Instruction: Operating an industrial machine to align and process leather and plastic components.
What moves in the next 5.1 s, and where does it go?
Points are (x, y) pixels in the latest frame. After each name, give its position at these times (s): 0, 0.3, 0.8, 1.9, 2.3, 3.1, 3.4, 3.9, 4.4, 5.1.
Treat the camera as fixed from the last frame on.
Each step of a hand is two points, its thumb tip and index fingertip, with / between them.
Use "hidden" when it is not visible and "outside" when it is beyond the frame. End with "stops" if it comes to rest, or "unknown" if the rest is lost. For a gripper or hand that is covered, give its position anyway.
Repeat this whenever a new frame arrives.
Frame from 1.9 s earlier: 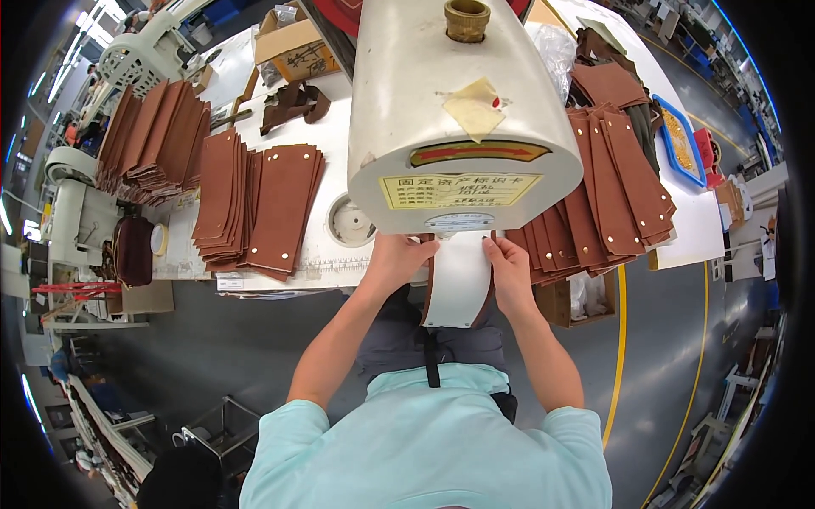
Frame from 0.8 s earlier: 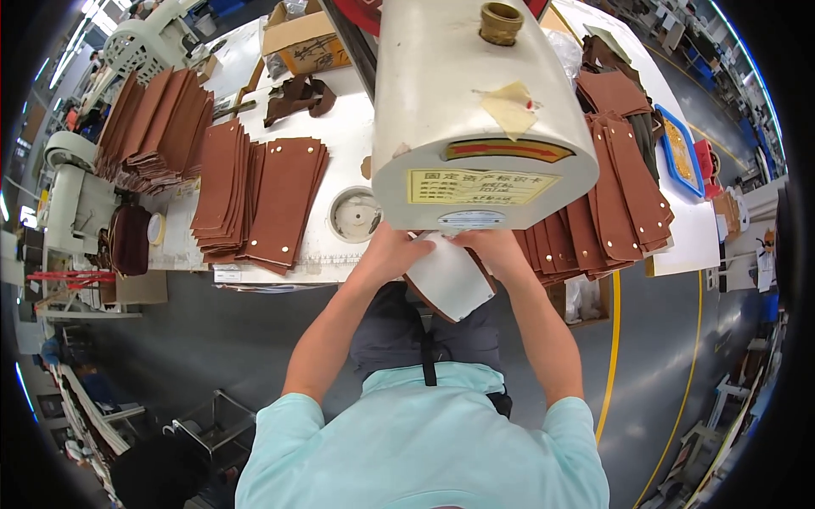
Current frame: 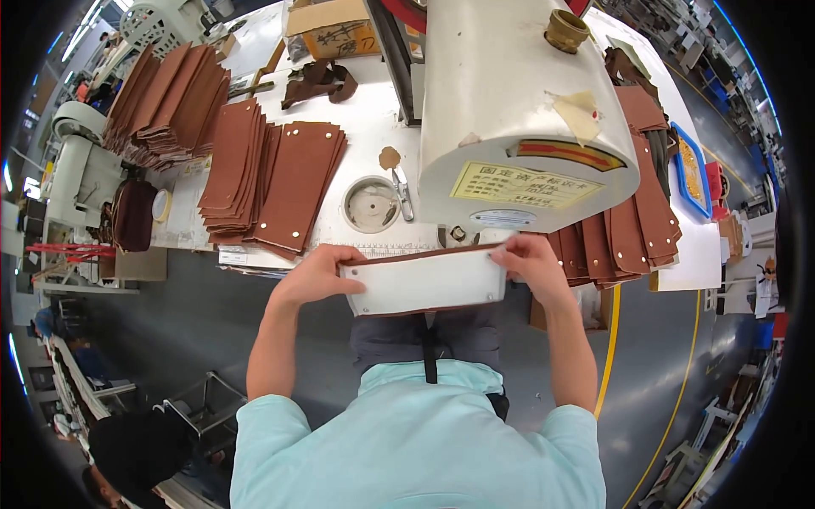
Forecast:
brown leather panel with white backing: (424, 281) (430, 286) (440, 278) (456, 270) (524, 316) (650, 199) stops
brown leather panel with white backing: (297, 186) (297, 186) (297, 186) (297, 186) (297, 186) (292, 284) (422, 329) (464, 282) (464, 274) (453, 270)
left hand: (363, 278)/(373, 250) (441, 255)/(447, 234) (449, 240)/(452, 228) (445, 235)/(452, 220) (350, 227)/(337, 203) (238, 312)/(232, 288) (408, 308)/(412, 270) (451, 242)/(445, 233) (449, 235)/(453, 223) (434, 247)/(440, 229)
right hand: (495, 266)/(495, 259) (464, 230)/(467, 210) (485, 240)/(487, 221) (477, 244)/(480, 235) (552, 313)/(547, 294) (486, 312)/(503, 277) (431, 331)/(423, 301) (502, 247)/(484, 246) (502, 237)/(486, 236) (463, 235)/(459, 222)

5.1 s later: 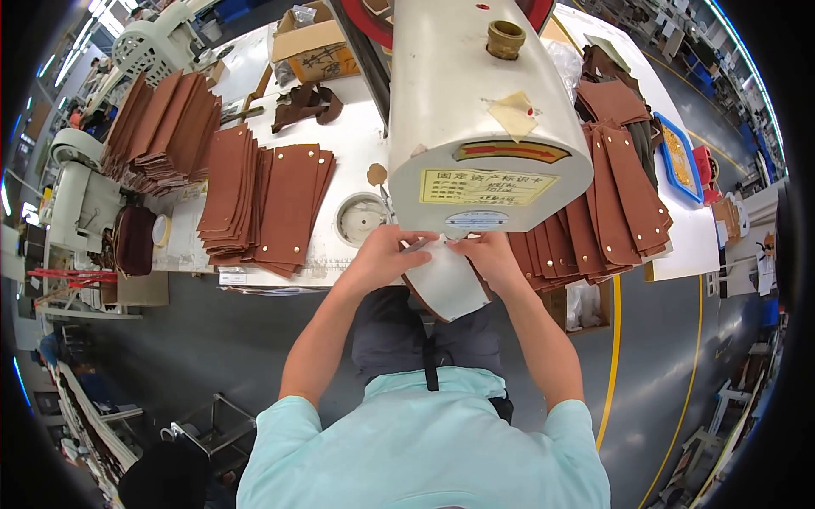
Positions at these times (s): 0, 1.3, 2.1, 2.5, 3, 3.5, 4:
brown leather panel with white backing: (446, 277) (422, 287) (435, 283) (452, 284) (453, 276) (455, 292) (698, 214)
left hand: (425, 257)/(430, 239) (389, 296)/(391, 276) (440, 250)/(438, 238) (429, 275)/(424, 263) (434, 249)/(434, 227) (435, 247)/(435, 227) (292, 261)/(284, 244)
right hand: (452, 242)/(449, 231) (464, 247)/(461, 236) (460, 244)/(461, 221) (473, 258)/(474, 252) (456, 237)/(455, 213) (475, 295)/(477, 282) (705, 240)/(710, 208)

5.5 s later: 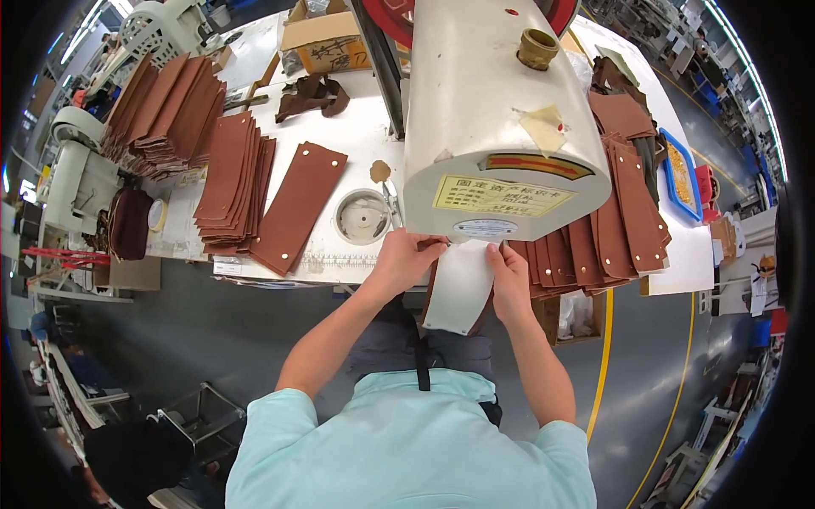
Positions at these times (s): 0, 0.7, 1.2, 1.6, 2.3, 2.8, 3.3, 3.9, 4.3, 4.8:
brown leather panel with white backing: (458, 288) (458, 284) (445, 278) (453, 281) (429, 291) (424, 292) (429, 289) (430, 289) (443, 279) (446, 278)
left hand: (443, 247)/(444, 237) (440, 245)/(439, 237) (430, 252)/(435, 234) (438, 246)/(442, 229) (361, 275)/(368, 240) (439, 263)/(442, 249) (440, 255)/(439, 245) (443, 253)/(439, 242) (428, 258)/(427, 242) (439, 249)/(442, 223)
right hand: (491, 246)/(477, 245) (495, 250)/(485, 248) (453, 243)/(453, 226) (461, 241)/(460, 225) (485, 285)/(485, 274) (459, 242)/(457, 226) (454, 242)/(455, 219) (474, 266)/(473, 258) (464, 245)/(463, 228) (464, 241)/(464, 224)

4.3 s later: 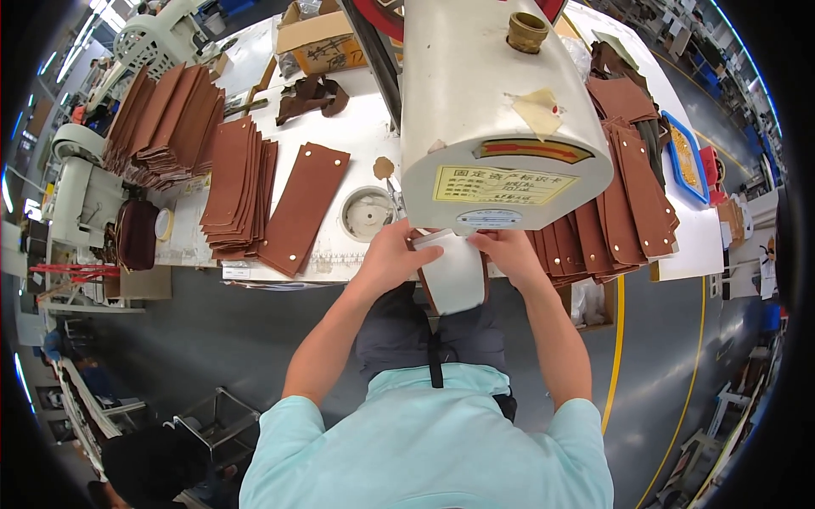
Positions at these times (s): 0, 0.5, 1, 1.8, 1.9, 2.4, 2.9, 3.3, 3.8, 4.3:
brown leather panel with white backing: (452, 272) (455, 270) (515, 314) (650, 193) stops
brown leather panel with white backing: (304, 207) (304, 207) (304, 207) (276, 263) (346, 316) (447, 313) (466, 281) (465, 279) (455, 273) (464, 271)
left hand: (437, 252)/(434, 235) (447, 242)/(449, 216) (362, 219)/(350, 192) (205, 295)/(215, 284) (251, 317)/(260, 306) (432, 287)/(437, 277) (456, 239)/(454, 231) (452, 242)/(446, 236) (439, 250)/(443, 232) (449, 239)/(450, 221)
right hand: (472, 237)/(471, 220) (472, 233)/(471, 216) (542, 314)/(537, 295) (465, 316)/(461, 264) (431, 340)/(422, 277) (478, 298)/(468, 298) (499, 242)/(488, 246) (499, 241)/(488, 245) (468, 235)/(464, 224) (472, 232)/(471, 215)

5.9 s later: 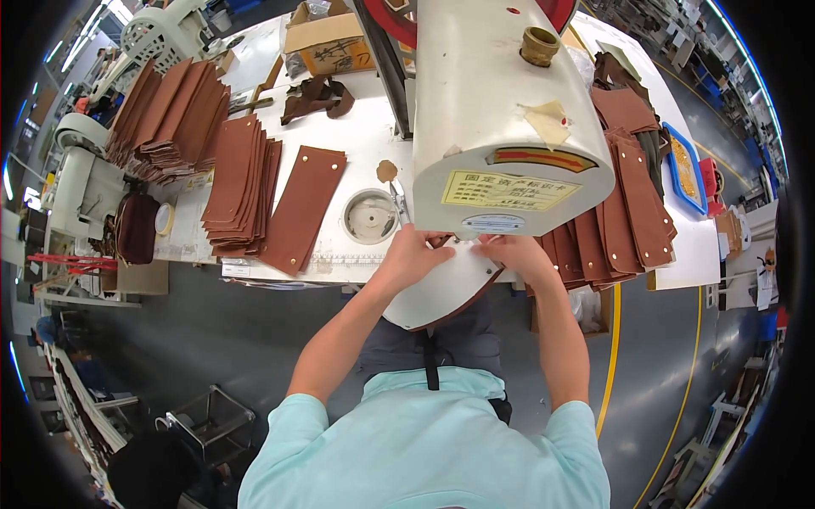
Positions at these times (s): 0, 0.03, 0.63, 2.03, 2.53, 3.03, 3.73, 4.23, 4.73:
brown leather panel with white backing: (441, 285) (440, 285) (461, 272) (666, 163) (646, 206) stops
brown leather panel with white backing: (303, 209) (303, 209) (303, 209) (305, 196) (309, 204) (323, 214) (309, 209) (351, 339) (459, 298)
left hand: (450, 252)/(449, 238) (451, 252)/(449, 237) (437, 259)/(439, 236) (321, 215)/(299, 188) (324, 193)/(286, 153) (328, 216)/(300, 182) (340, 197)/(328, 201) (299, 330)/(306, 312) (446, 255)/(445, 243)
right hand: (475, 253)/(476, 232) (478, 259)/(479, 240) (465, 244)/(465, 227) (657, 195)/(669, 174) (566, 263)/(568, 256) (479, 295)/(479, 287) (435, 325)/(432, 319) (414, 372)/(411, 306) (495, 268)/(481, 269)

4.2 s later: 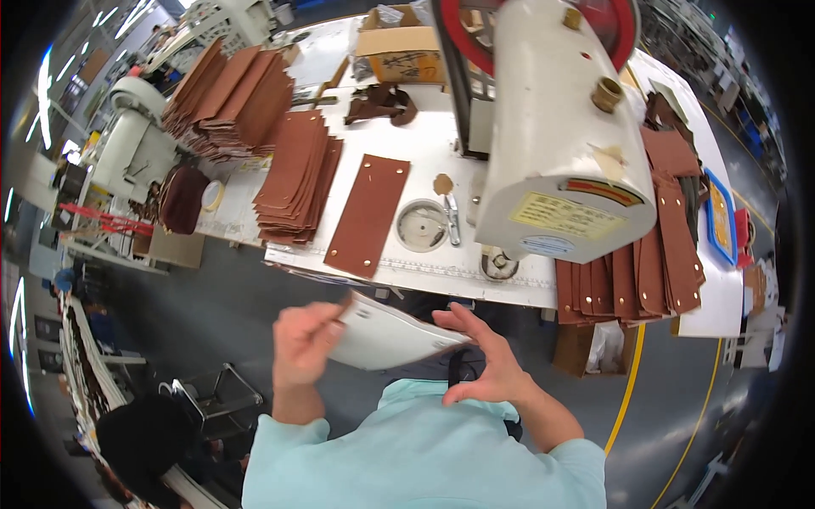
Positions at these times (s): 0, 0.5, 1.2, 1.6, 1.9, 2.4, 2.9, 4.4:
brown leather panel with white backing: (392, 337) (496, 316) (506, 304) (503, 302) (502, 302) (500, 292) (494, 298) (469, 302)
left hand: (340, 322)/(349, 306) (488, 273)/(488, 261) (495, 269)/(496, 260) (491, 266)/(490, 259) (492, 267)/(490, 261) (483, 267)/(478, 260) (489, 267)/(495, 251) (454, 298)/(464, 270)
right hand: (443, 379)/(450, 315) (531, 292)/(518, 292) (539, 277)/(531, 276) (536, 275)/(528, 275) (535, 275)/(528, 276) (528, 265)/(523, 262) (502, 262)/(505, 243) (510, 263)/(509, 247)

